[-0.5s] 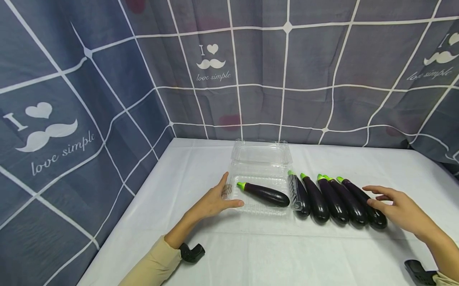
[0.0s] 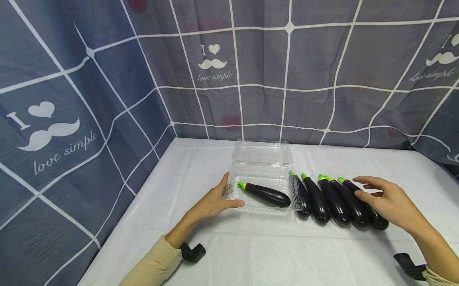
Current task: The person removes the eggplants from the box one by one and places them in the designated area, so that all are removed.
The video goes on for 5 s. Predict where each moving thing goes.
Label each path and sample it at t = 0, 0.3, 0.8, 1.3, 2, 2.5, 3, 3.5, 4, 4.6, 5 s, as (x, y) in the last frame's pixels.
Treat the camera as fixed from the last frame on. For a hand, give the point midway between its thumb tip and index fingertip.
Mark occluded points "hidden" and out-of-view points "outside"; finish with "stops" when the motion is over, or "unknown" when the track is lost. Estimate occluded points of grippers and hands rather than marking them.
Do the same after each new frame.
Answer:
dark purple eggplant with green stem: (268, 195) (268, 195) (268, 195) (268, 195) (268, 195) (265, 193) (267, 193) (267, 193) (267, 188) (270, 183) (269, 180)
right hand: (356, 187) (338, 184) (305, 191) (280, 193) (260, 191) (256, 193) (256, 195) (256, 195) (258, 188) (262, 178) (262, 176)

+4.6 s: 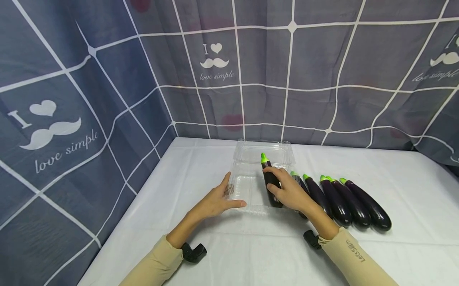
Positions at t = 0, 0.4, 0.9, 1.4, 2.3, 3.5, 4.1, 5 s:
dark purple eggplant with green stem: (272, 183) (271, 180) (272, 176) (279, 176) (322, 191) (399, 206) (395, 206) (390, 209)
right hand: (264, 178) (264, 176) (267, 172) (274, 170) (318, 182) (393, 193) (391, 194) (394, 201)

